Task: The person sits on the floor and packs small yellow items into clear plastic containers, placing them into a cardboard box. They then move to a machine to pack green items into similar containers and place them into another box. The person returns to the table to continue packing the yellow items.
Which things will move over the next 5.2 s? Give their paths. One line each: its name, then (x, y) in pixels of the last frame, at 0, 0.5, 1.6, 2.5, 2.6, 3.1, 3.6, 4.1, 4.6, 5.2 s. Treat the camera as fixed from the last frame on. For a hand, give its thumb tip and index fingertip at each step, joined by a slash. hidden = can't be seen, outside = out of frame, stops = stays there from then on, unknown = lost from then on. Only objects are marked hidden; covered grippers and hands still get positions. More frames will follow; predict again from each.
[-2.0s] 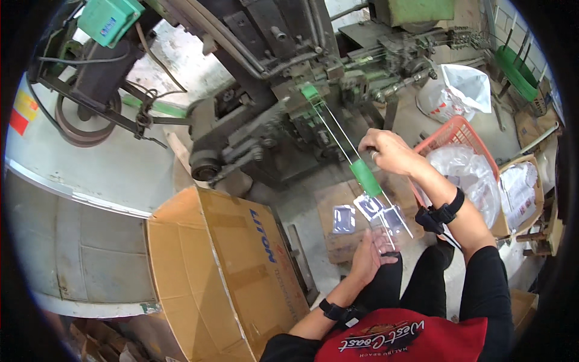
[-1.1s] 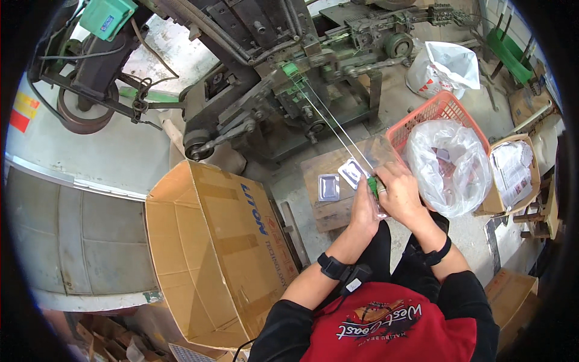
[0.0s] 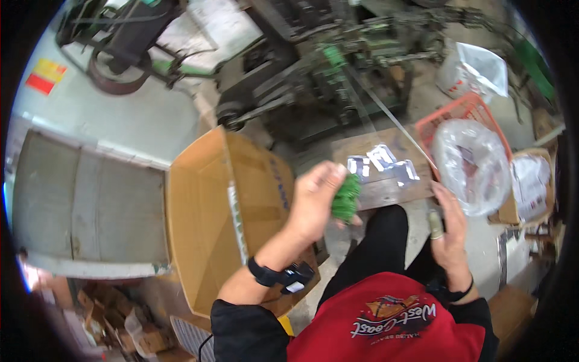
bunch of green clips: (346, 197) (220, 231) (255, 280) (255, 280) (255, 280) (255, 280) hidden hidden hidden hidden
clear plastic container: (346, 199) (217, 233) (255, 280) (255, 280) (255, 280) (255, 280) hidden hidden hidden hidden
left hand: (341, 167)/(349, 176) (215, 225)/(222, 225) (231, 243)/(229, 243) (181, 267)/(183, 263) (185, 269)/(187, 264) (191, 273)/(193, 268) (221, 227)/(220, 213) (538, 162)/(522, 160) (549, 216)/(540, 214) unknown
right hand: (431, 217)/(436, 188) (442, 235)/(435, 219) (424, 172)/(431, 162) (422, 157)/(425, 157) (425, 160)/(428, 160) (415, 163)/(413, 151) (432, 199)/(436, 179) (451, 352)/(448, 352) (456, 352)/(454, 349) unknown

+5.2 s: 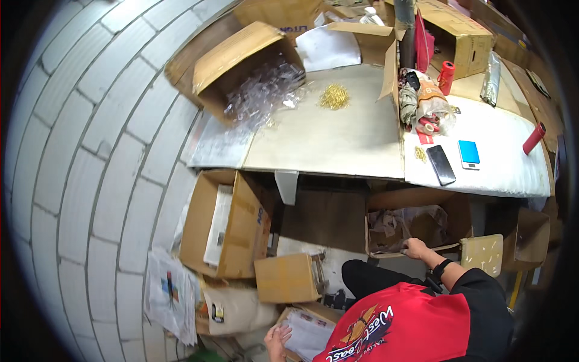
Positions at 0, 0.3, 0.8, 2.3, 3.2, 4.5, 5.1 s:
bunch of gold paper clips: (334, 96) (334, 96) (333, 97) (328, 95) (335, 115) (311, 94) (331, 87)
left hand: (276, 329)/(280, 325) (259, 282)/(264, 282) (256, 208)/(260, 209) (256, 153)/(249, 145) (253, 151)/(247, 142) (251, 150)/(246, 145) (252, 142)/(246, 137)
right hand: (403, 252)/(404, 249) (354, 159)/(354, 159) (347, 100)/(351, 104) (357, 97)/(357, 103) (357, 119)/(360, 128) (317, 110)/(315, 108) (337, 103)/(339, 100)

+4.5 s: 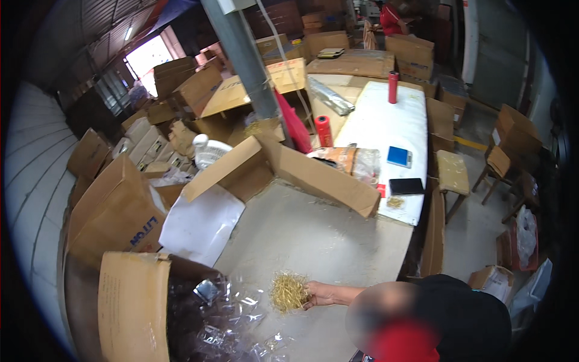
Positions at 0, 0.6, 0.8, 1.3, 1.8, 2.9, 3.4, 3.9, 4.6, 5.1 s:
bunch of gold paper clips: (289, 291) (284, 262) (285, 252) (287, 222) (297, 227) (306, 320) (320, 276) (324, 269) (286, 316) (308, 282)
right hand: (298, 294)/(290, 294) (290, 265)/(285, 262) (293, 250)/(291, 249) (299, 221)/(296, 221) (307, 222)/(305, 222) (314, 308)/(310, 308) (330, 269)/(327, 269) (328, 260)/(328, 261) (295, 311)/(290, 312) (316, 277)/(311, 276)

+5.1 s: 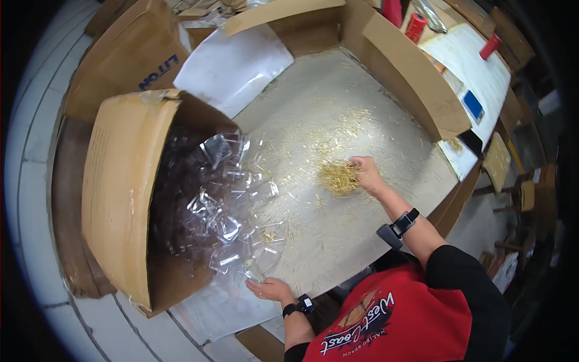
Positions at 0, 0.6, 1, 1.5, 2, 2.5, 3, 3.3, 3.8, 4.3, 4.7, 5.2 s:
bunch of gold paper clips: (340, 177) (349, 171) (302, 183) (307, 169) (348, 103) (338, 97) (350, 148) (345, 167) (354, 159) (346, 165) (349, 137) (353, 96)
right hand: (351, 176)/(347, 172) (363, 170)/(358, 165) (329, 180)/(323, 178) (333, 165)/(333, 165) (360, 103)/(360, 103) (346, 93)/(346, 92) (361, 150)/(354, 145) (363, 166)/(353, 154) (353, 160)/(354, 159) (340, 160)/(343, 162) (343, 135)/(346, 137) (347, 89)/(347, 90)

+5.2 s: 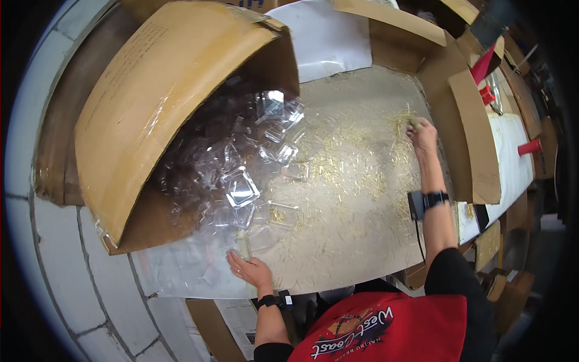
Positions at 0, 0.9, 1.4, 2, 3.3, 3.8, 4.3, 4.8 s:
bunch of gold paper clips: (403, 127) (355, 169) stops
clear plastic container: hidden hidden hidden hidden hidden hidden (332, 301) (299, 310)
left hand: (249, 263)/(232, 253) (248, 263)/(231, 254) (241, 263)/(226, 254) (231, 260)/(220, 251) (243, 257)/(230, 251) (276, 283)/(274, 276) (326, 320)/(307, 304) (294, 308)/(294, 300)
right hand: (412, 118)/(412, 119) (377, 199)/(376, 191) (401, 203)/(405, 188) (446, 229)/(457, 223) (405, 260)/(420, 248) (332, 275)/(337, 256) (331, 301)/(329, 294) (277, 297)/(270, 293)

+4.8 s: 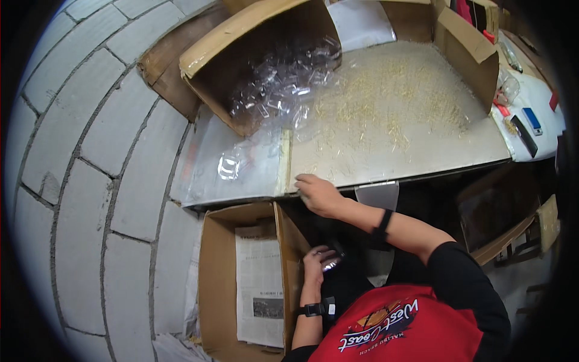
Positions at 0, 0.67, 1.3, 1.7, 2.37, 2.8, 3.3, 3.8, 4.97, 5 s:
clear plastic container: (329, 261) (376, 248) (378, 248) (380, 248) (378, 246) (377, 253) (368, 242) (374, 238) (373, 244) (373, 244)
small portion of gold paper clips: hidden (372, 147) (379, 219) (380, 247) (378, 246) (376, 256) (363, 247) (372, 240) (371, 246) (371, 246)
left hand: (324, 254)/(326, 245) (363, 227)/(376, 231) (370, 229)/(382, 232) (368, 230)/(381, 234) (371, 232)/(379, 231) (371, 241)/(378, 242) (359, 224)/(369, 225) (360, 227)/(370, 225) (365, 231)/(376, 225) (365, 231)/(377, 225)
right hand: (306, 195)/(300, 185) (378, 141)/(384, 123) (388, 208)/(378, 191) (404, 209)/(398, 197) (373, 178)/(372, 163) (395, 237)/(389, 229) (368, 258)/(367, 234) (392, 239)/(389, 220) (377, 245)/(377, 240) (377, 245)/(378, 239)

